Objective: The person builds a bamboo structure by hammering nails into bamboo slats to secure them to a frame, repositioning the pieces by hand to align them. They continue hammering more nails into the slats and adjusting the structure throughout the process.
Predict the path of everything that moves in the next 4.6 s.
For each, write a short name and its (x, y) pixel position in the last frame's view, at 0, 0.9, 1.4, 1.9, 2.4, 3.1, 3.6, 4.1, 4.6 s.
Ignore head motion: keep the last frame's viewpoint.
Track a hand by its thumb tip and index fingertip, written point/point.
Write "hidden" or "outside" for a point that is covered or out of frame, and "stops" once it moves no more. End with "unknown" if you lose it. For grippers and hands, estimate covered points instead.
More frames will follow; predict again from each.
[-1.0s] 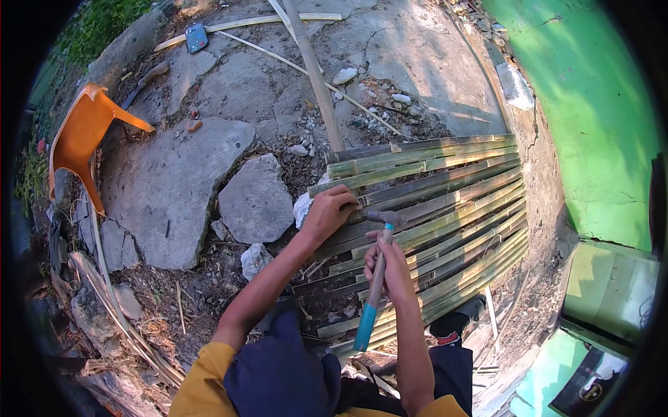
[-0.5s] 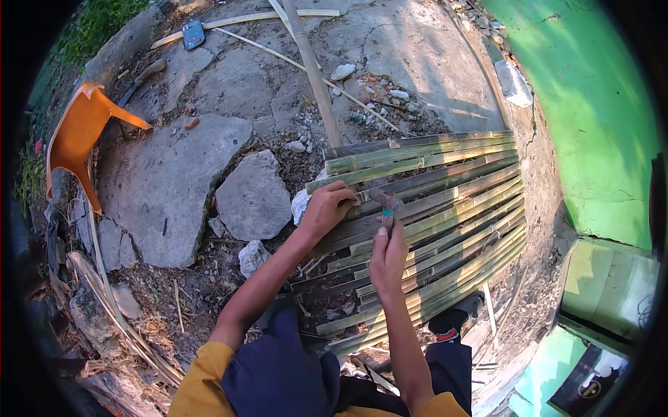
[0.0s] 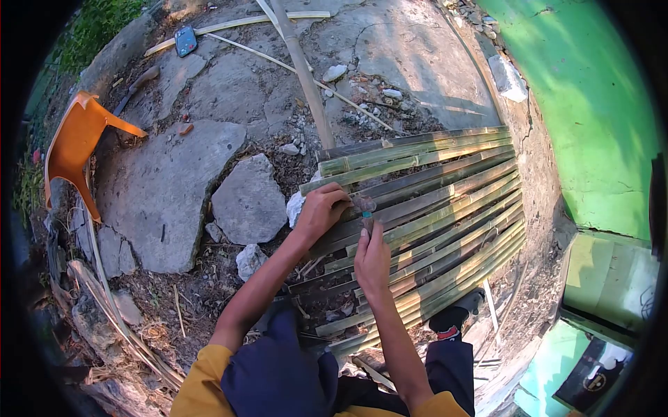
hammer with teal-trimmed handle: (367, 223) (384, 227) (367, 224) (386, 223) (367, 224) (381, 234) (378, 227) (364, 224) (385, 225)

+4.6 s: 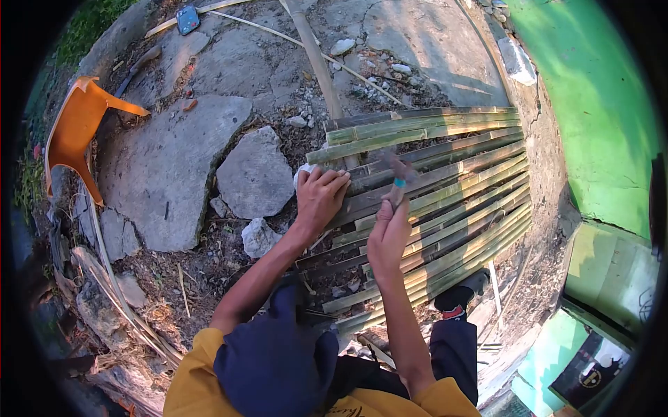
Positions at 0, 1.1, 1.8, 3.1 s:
hammer with teal-trimmed handle: (396, 197) (385, 201) (367, 210) (392, 213)
right hand: (380, 200)/(385, 196) (372, 197)/(377, 198) (362, 195)/(366, 201) (396, 189)/(382, 188)

